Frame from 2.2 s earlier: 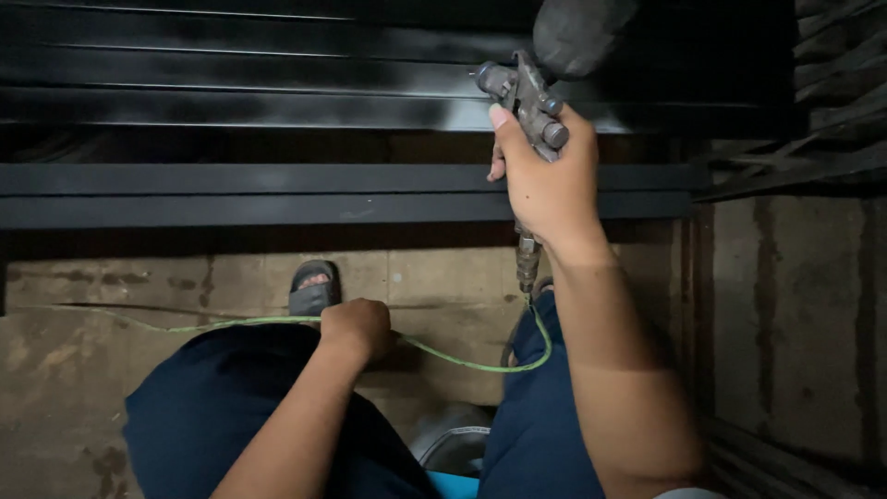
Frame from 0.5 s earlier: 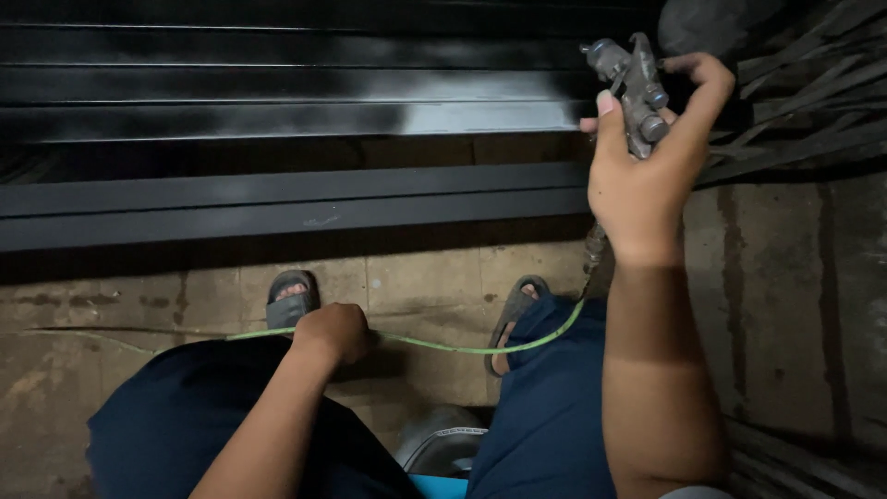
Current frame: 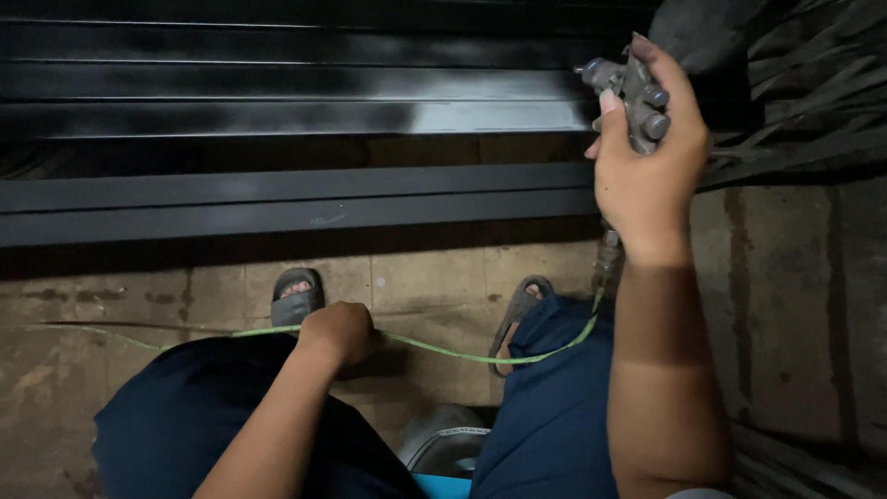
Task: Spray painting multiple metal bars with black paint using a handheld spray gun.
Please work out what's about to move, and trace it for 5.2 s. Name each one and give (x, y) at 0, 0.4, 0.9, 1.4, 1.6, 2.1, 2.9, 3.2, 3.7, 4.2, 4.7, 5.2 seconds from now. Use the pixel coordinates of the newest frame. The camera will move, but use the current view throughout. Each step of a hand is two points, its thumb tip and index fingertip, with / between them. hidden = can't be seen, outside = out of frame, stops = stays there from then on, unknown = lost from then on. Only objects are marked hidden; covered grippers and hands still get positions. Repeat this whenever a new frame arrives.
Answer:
metal spray gun with paint cup: (638, 94) (612, 92) (537, 87) (470, 78) (455, 61) (486, 60) (613, 78) (606, 83) (549, 83) (476, 68) (466, 84) (542, 96)
right hand: (612, 95)/(630, 46) (580, 91)/(599, 40) (510, 99)/(517, 37) (440, 88)/(435, 26) (418, 71)/(417, 5) (457, 67)/(453, 11) (587, 86)/(600, 27) (580, 95)/(587, 39) (522, 95)/(526, 33) (441, 81)/(435, 13) (429, 98)/(420, 38) (507, 108)/(505, 54)

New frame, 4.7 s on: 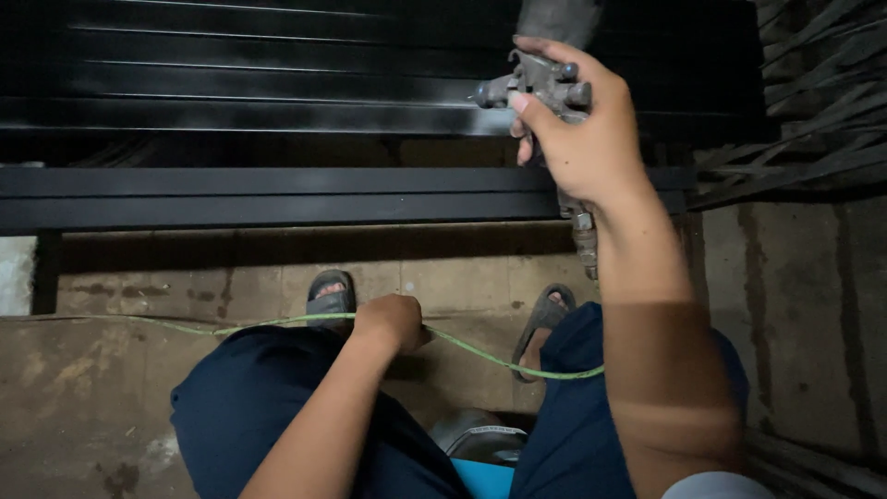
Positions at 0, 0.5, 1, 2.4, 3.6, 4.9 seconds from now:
metal spray gun with paint cup: (549, 83) (608, 96) (665, 100) (595, 92) (624, 80) (677, 83)
right hand: (515, 95)/(513, 45) (576, 106)/(578, 61) (636, 110)/(641, 66) (563, 104)/(564, 56) (589, 94)/(591, 49) (639, 96)/(644, 55)

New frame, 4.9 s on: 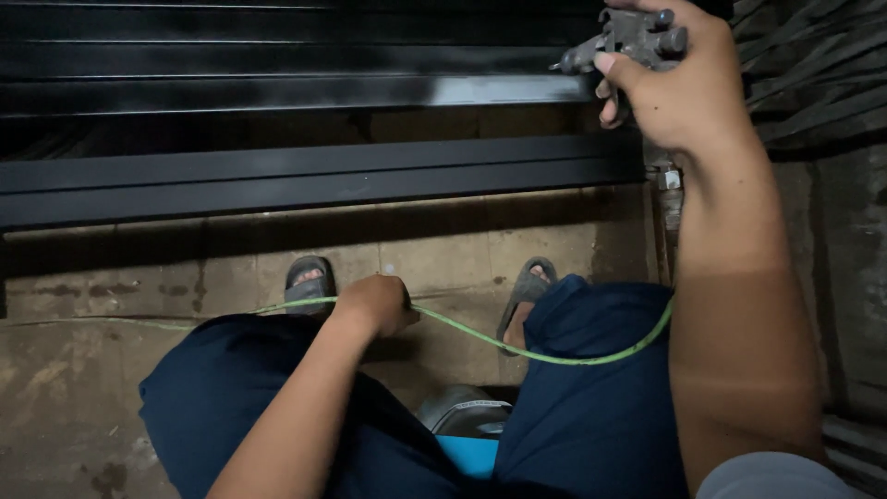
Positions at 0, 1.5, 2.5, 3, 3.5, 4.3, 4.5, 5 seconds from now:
metal spray gun with paint cup: (640, 36) (600, 22) (671, 16) (620, 11) (545, 5) (602, 88) (629, 180) (573, 224)
green air hose: (416, 308) (416, 307) (416, 305) (414, 306) (414, 306) (411, 326) (420, 332) (442, 365)
left hand: (416, 314)/(394, 318) (415, 312)/(394, 319) (418, 314)/(395, 318) (413, 313)/(393, 316) (414, 312)/(391, 316) (403, 333)/(389, 311) (405, 329)/(390, 311) (555, 355)/(562, 345)
right hand: (602, 52)/(605, 7) (574, 35)/outside (637, 33)/(649, 25) (593, 26)/outside (515, 18)/outside (563, 102)/(588, 40) (594, 203)/(621, 157) (541, 263)/(575, 231)

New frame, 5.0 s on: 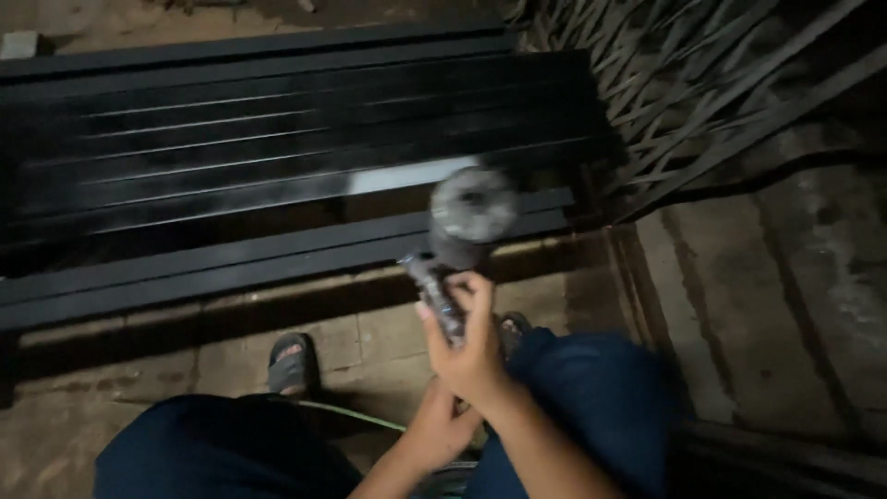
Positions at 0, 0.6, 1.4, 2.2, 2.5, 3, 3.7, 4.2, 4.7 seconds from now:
metal spray gun with paint cup: (443, 277) (479, 271) (570, 181) (498, 165) (491, 171) (569, 198) (504, 214) (435, 223) (365, 241)
green air hose: (374, 420) (380, 427) (301, 405) (304, 405) (303, 402) (309, 404) (304, 406) (302, 410) (297, 414)
left hand: (481, 397)/(487, 387) (499, 379)/(486, 329) (293, 398)/(278, 421) (287, 408)/(287, 413) (291, 401)/(278, 421) (293, 407)/(285, 407) (293, 408)/(282, 407) (282, 424)/(270, 417) (282, 417)/(272, 416)
right hand: (422, 313)/(448, 283) (449, 295)/(436, 290) (538, 193)/(545, 186) (472, 174)/(480, 196) (467, 180)/(478, 206) (545, 198)/(545, 222) (481, 219)/(483, 251) (416, 235)/(423, 256) (343, 254)/(352, 270)

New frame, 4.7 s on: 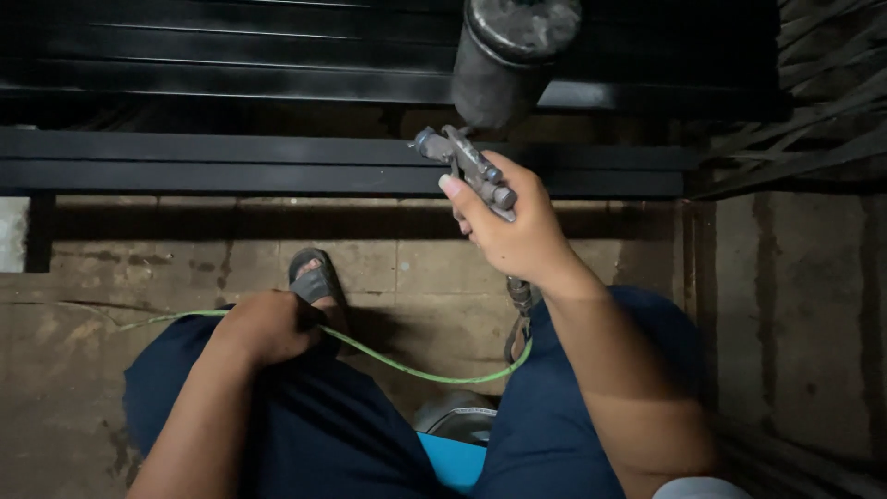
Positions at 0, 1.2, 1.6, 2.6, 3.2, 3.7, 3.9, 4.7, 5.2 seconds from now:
metal spray gun with paint cup: (474, 166) (637, 156) (689, 149) (561, 130) (523, 140) (578, 136) (603, 136) (701, 134) (658, 135)
green air hose: (333, 333) (358, 321) (358, 319) (346, 322) (345, 321) (360, 319) stops
left hand: (319, 334)/(306, 328) (342, 323)/(324, 317) (336, 321)/(320, 316) (331, 323)/(318, 320) (332, 322)/(315, 316) (336, 323)/(316, 312) (341, 319)/(320, 308) (353, 317)/(325, 305) (343, 319)/(315, 307)
right hand: (445, 177)/(450, 198) (602, 156)/(595, 187) (650, 152)/(635, 170) (532, 139)/(527, 174) (495, 147)/(493, 173) (548, 145)/(544, 170) (570, 142)/(564, 172) (663, 135)/(657, 152) (621, 140)/(615, 160)

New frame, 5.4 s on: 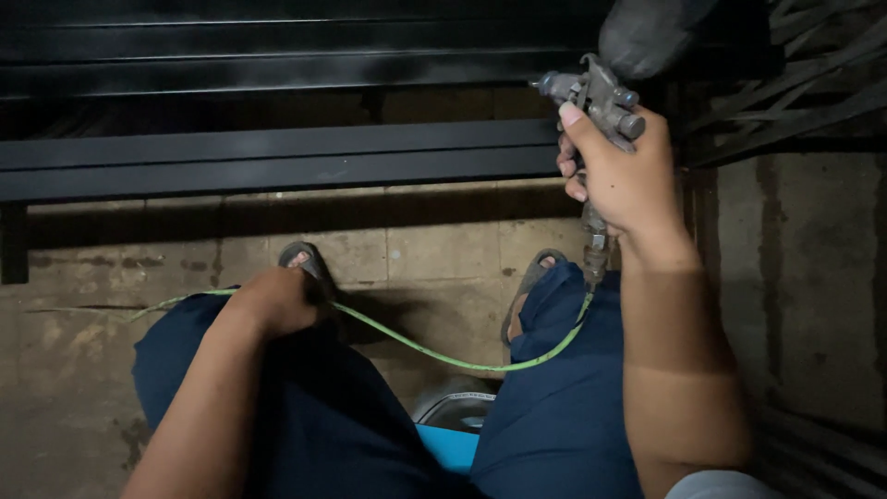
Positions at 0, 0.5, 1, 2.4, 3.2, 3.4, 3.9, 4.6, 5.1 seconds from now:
metal spray gun with paint cup: (607, 100) (534, 101) (488, 116) (645, 106) (586, 108) (517, 91) (347, 44) (625, 6) outside
green air hose: (344, 309) (339, 312) (341, 313) (349, 309) (330, 316) (315, 321) (286, 332) (327, 306) (355, 284)
left hand: (321, 315)/(299, 307) (312, 317)/(293, 306) (316, 316)/(301, 307) (330, 312)/(306, 301) (312, 320)/(281, 277) (294, 330)/(274, 292) (274, 339)/(257, 344) (311, 312)/(308, 317) (345, 296)/(345, 296)
right hand: (565, 109)/(564, 131) (497, 114)/(501, 141) (457, 130)/(465, 156) (604, 111)/(599, 133) (545, 118)/(541, 139) (481, 107)/(481, 131) (317, 64)/(326, 83) (578, 27)/(578, 50) outside

